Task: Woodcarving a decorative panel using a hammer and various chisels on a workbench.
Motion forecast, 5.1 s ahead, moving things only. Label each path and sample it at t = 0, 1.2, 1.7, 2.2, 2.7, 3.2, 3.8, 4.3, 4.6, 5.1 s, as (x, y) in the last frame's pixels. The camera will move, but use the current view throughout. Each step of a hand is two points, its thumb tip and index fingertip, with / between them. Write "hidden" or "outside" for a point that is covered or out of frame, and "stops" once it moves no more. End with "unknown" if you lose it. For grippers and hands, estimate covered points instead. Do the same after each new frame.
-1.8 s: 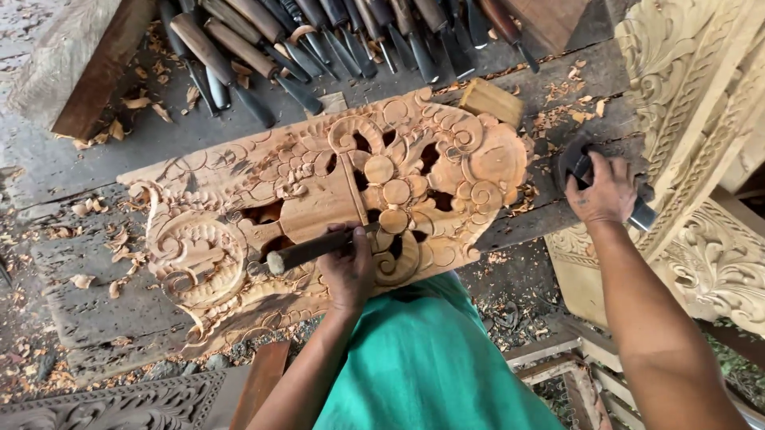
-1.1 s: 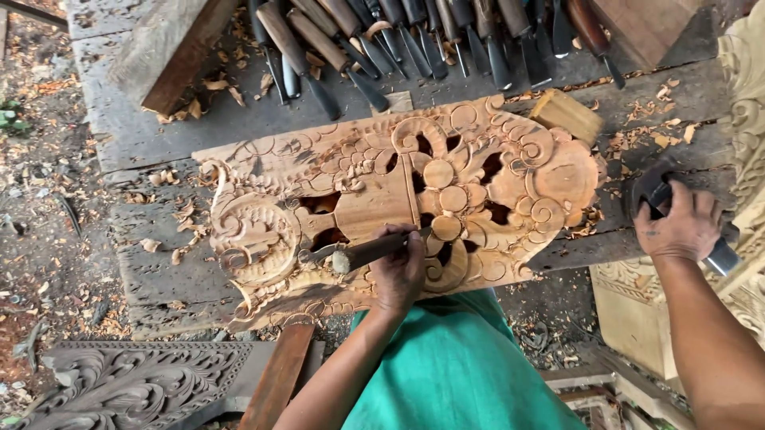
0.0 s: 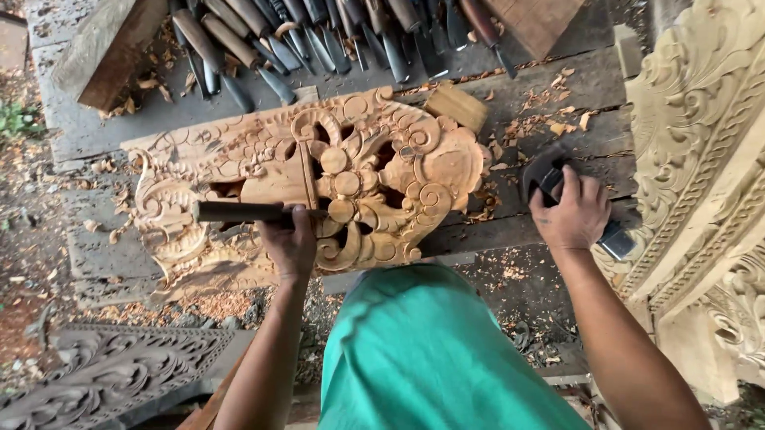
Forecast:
wooden-handled chisel: (257, 213) (260, 204) (252, 212) (329, 186) (357, 181) (365, 181) (360, 217) (328, 184) (319, 182) (327, 214)
claw hammer: (571, 201) (571, 201) (567, 203) (573, 219) (443, 272) (545, 272) (333, 211) (322, 203) (279, 169) (221, 190)
left hand: (298, 210)/(281, 205) (299, 207)/(289, 200) (295, 206)/(280, 201) (363, 215)/(352, 205) (354, 222)/(363, 193) (349, 220)/(366, 193) (350, 225)/(363, 205) (344, 215)/(348, 208) (341, 215)/(342, 208) (334, 224)/(335, 221)
right hand: (539, 196)/(564, 174) (540, 187)/(560, 164) (542, 198)/(565, 176) (549, 225)/(563, 221) (409, 284)/(429, 262) (519, 263)/(527, 253) (354, 238)/(318, 189) (351, 233)/(280, 179) (326, 188)/(244, 150) (278, 190)/(184, 194)

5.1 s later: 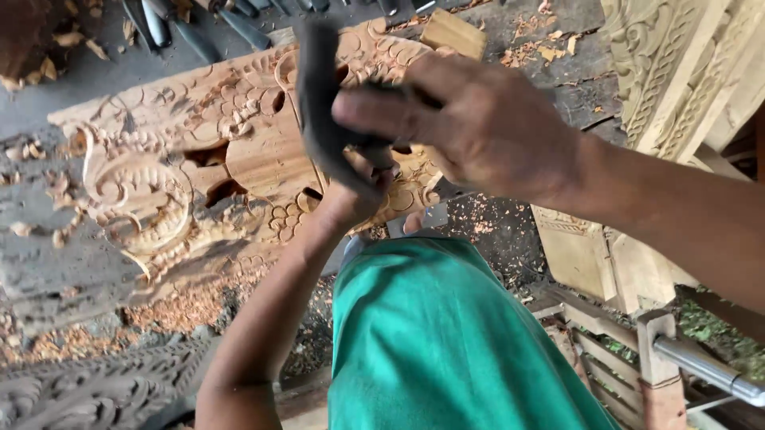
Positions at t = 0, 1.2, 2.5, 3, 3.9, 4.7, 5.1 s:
wooden-handled chisel: (378, 155) hidden (459, 243) (451, 247) (447, 227) (448, 233) (447, 223)
claw hammer: (377, 110) (433, 143) (595, 283) (595, 375) (544, 315) (607, 376) (529, 308)
left hand: (388, 166)/(389, 162) (404, 172)/(398, 169) (465, 271)/(465, 242) (453, 276)/(459, 241) (456, 256)/(459, 221) (456, 254)/(455, 218) (453, 254)/(452, 214)
right hand: (420, 110)/(349, 115) (416, 152)/(371, 188) (599, 291)/(578, 275) (546, 356)/(579, 349) (575, 346)/(552, 345) (534, 342)/(547, 331) (513, 325)/(519, 321)

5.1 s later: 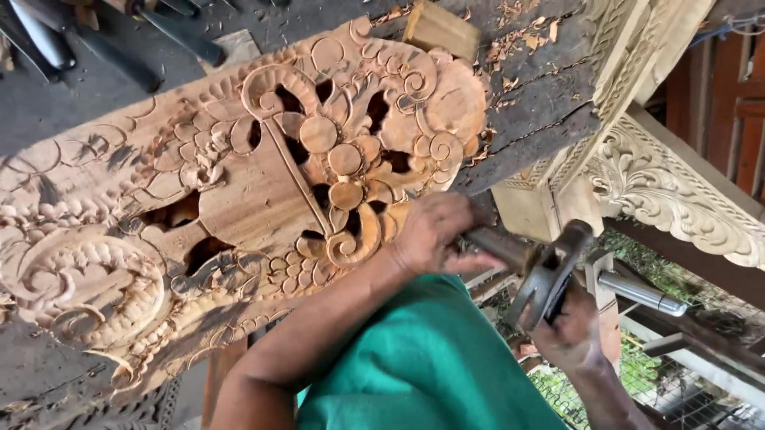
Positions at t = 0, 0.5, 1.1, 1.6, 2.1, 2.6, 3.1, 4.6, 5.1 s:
wooden-handled chisel: (480, 238) (487, 257) (477, 250) (321, 149) (347, 120) (378, 87) (381, 107) (303, 105) (357, 156)
claw hammer: (550, 287) (621, 330) (542, 289) (517, 189) (689, 180) (552, 167) (589, 169) (488, 169) (471, 164)
left hand: (498, 273)/(484, 226) (499, 290)/(478, 253) (493, 284)/(490, 236) (371, 161)/(366, 159) (385, 174)/(378, 171) (399, 155)/(405, 127) (403, 175)/(412, 133) (346, 157)/(354, 139) (369, 168)/(368, 161)
right hand: (541, 308)/(540, 299) (633, 355)/(597, 321) (509, 303)/(524, 288) (502, 221)/(513, 183) (605, 175)/outside (555, 172)/(524, 205) (586, 195)/(606, 172) (495, 194)/(520, 151) (501, 161)/(418, 196)

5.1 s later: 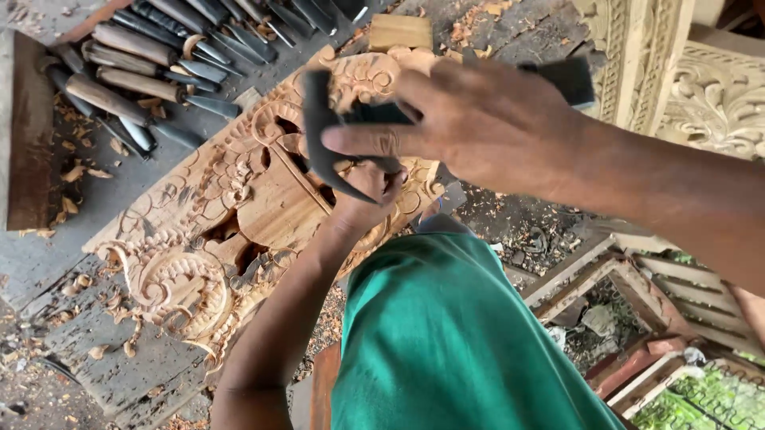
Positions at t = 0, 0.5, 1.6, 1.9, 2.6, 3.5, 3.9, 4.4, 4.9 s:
wooden-handled chisel: (387, 165) (352, 186) hidden hidden (351, 298) (486, 182) (488, 184) (486, 170) (474, 159)
claw hammer: (392, 119) (402, 106) (487, 89) (478, 94) (485, 156) (623, 181) (673, 192) (578, 191) (603, 175)
left hand: (400, 173)/(396, 167) (395, 181)/(394, 177) (414, 183)/(404, 177) (418, 188)/(397, 179) (401, 198)/(384, 186) (512, 208)/(491, 177) (511, 207)/(491, 175) (510, 192)/(488, 159) (500, 179)/(473, 146)
right hand: (436, 119)/(341, 140) (445, 126)/(376, 123) (513, 109)/(540, 133) (470, 146)/(457, 174) (491, 170)/(473, 190) (591, 202)/(602, 180) (614, 207)/(633, 179) (573, 199)/(580, 190) (574, 193)/(582, 176)

